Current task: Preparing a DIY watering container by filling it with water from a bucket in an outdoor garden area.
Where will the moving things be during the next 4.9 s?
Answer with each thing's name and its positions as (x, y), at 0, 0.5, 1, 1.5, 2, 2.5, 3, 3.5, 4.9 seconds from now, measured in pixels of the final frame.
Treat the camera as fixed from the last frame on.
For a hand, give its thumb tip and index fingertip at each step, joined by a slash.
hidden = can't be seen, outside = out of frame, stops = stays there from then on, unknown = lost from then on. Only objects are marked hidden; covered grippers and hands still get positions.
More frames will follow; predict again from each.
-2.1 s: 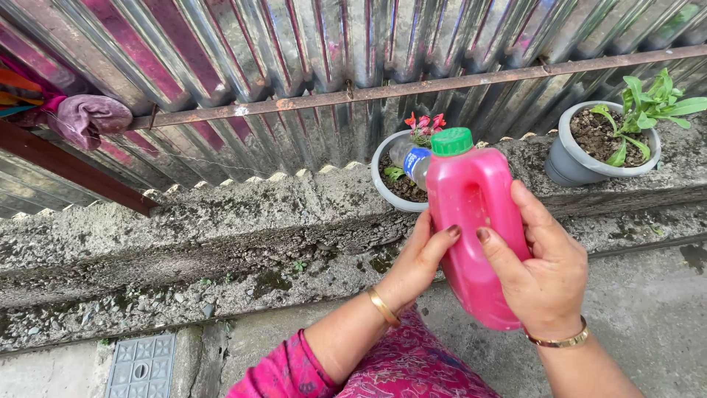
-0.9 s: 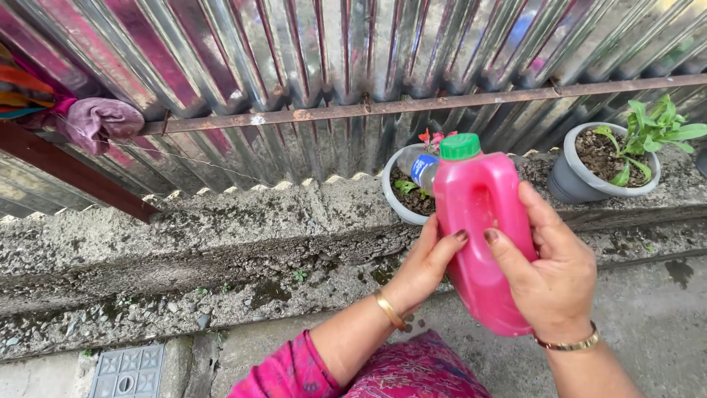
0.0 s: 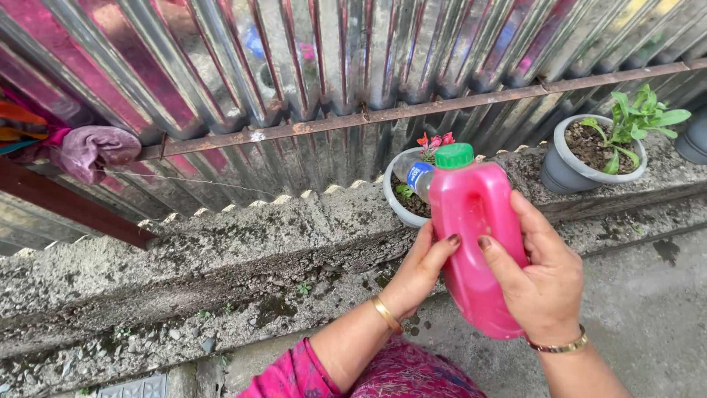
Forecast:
pink plastic jug with bottle spout: (478, 239) (500, 263) (573, 333) outside outside outside outside outside outside
green perforated cap: (454, 155) (482, 174) (589, 244) outside outside outside outside outside outside
left hand: (455, 237)/(452, 215) (471, 261)/(469, 234) (541, 317)/(523, 274) outside/(667, 344) outside outside outside outside outside
right hand: (485, 243)/(514, 194) (515, 268)/(549, 221) (594, 350)/(612, 329) outside outside outside outside outside outside

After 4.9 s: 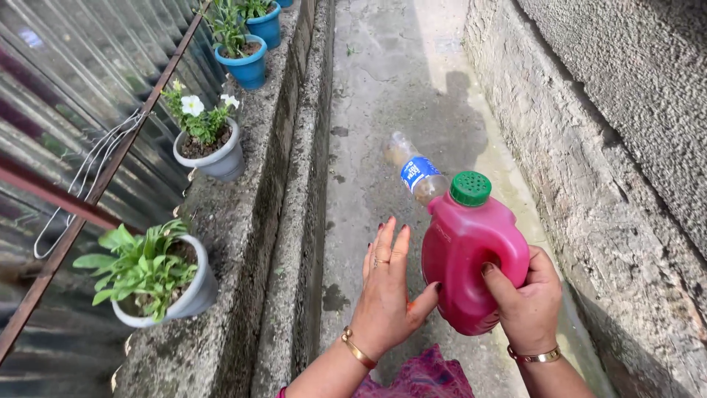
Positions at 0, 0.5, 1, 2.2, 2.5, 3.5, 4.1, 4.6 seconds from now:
pink plastic jug with bottle spout: (473, 258) (472, 176) (454, 128) (408, 19) outside outside outside outside
green perforated cap: (471, 188) (465, 117) (444, 77) outside outside outside outside outside
left hand: (435, 288)/(403, 228) (452, 200)/(423, 149) (439, 145)/(410, 102) (397, 27)/outside (398, 7)/outside outside outside outside
right hand: (489, 266)/(502, 252) (486, 182)/(496, 169) (465, 129)/(474, 120) (416, 29)/(422, 23) (409, 7)/(415, 3) outside outside outside

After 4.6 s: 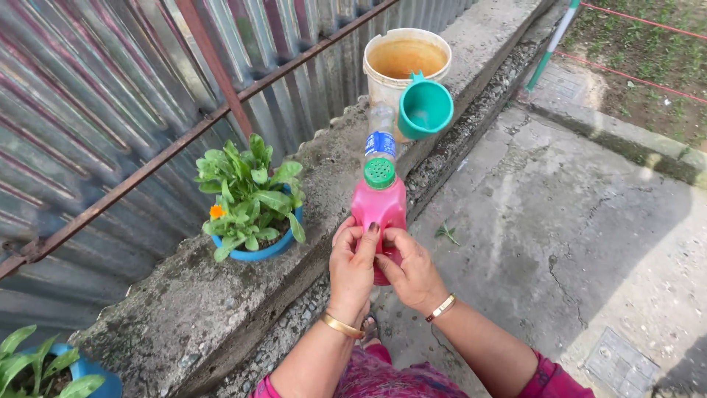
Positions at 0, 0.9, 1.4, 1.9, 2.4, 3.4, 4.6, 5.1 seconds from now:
pink plastic jug with bottle spout: (380, 217) (355, 153) (356, 151) stops
green perforated cap: (379, 171) (352, 125) (359, 127) (360, 124) (357, 131) (360, 133) (360, 128) (359, 127)
left hand: (374, 229)/(377, 238) (360, 180)/(349, 172) (364, 180)/(353, 171) (370, 166)/(334, 146) (372, 154)/(343, 137) stops
right hand: (380, 256)/(381, 235) (364, 183)/(360, 169) (377, 161)/(369, 160) (361, 130)/(357, 112) (359, 139)/(352, 123) (371, 139)/(349, 131) (369, 138)/(344, 114) (367, 140)/(345, 107)

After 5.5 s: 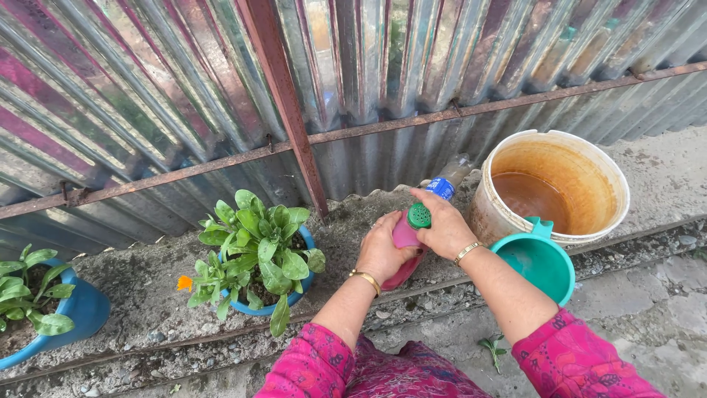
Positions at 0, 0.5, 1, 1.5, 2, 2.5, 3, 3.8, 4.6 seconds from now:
green perforated cap: (419, 216) (421, 214) (420, 214) (418, 213) (417, 205) (425, 211) (443, 211) (452, 216) (461, 206)
teal plastic mug: (537, 266) (537, 266) (537, 266) (537, 266) (537, 266) (537, 266) (537, 266) (537, 266) (547, 234)
left hand: (418, 250)/(398, 211) (418, 250)/(399, 211) (418, 250)/(399, 211) (417, 250)/(398, 212) (418, 251)/(398, 211) (410, 231)/(402, 204) (432, 224)/(427, 197) (451, 208)/(450, 195) (474, 189)/(484, 182)
right hand: (420, 232)/(413, 189) (415, 230)/(424, 188) (421, 229)/(418, 192) (411, 227)/(424, 191) (416, 222)/(416, 182) (416, 224)/(432, 188) (466, 199)/(440, 194) (484, 197)/(468, 193) (566, 201)/(560, 189)

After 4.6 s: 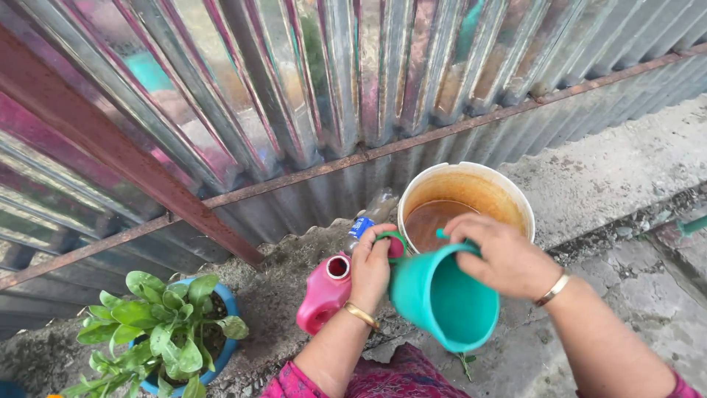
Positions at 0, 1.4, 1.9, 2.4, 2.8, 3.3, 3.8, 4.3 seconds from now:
pink plastic jug with bottle spout: (325, 295) (325, 295) (325, 295) (325, 295) (325, 295) (320, 310) (316, 300) (314, 299)
green perforated cap: (391, 245) (401, 297) (401, 297) (401, 297) (401, 297) hidden hidden hidden
teal plastic mug: (446, 296) (428, 262) (434, 256) (453, 224) (430, 228) (385, 275) (375, 286) (373, 287)
left hand: (387, 240)/(396, 231) (406, 267)/(398, 262) (400, 267)/(395, 264) (405, 278)/(397, 258) (385, 301)/(372, 269) (316, 325)/(296, 295) (312, 325)/(304, 317) (310, 327)/(305, 320)
right hand: (462, 259)/(457, 246) (424, 261)/(436, 246) (453, 246)/(463, 246) (489, 220)/(492, 218) (474, 227)/(476, 226) (417, 272)/(421, 271) (398, 283)/(404, 281) (393, 281)/(399, 278)

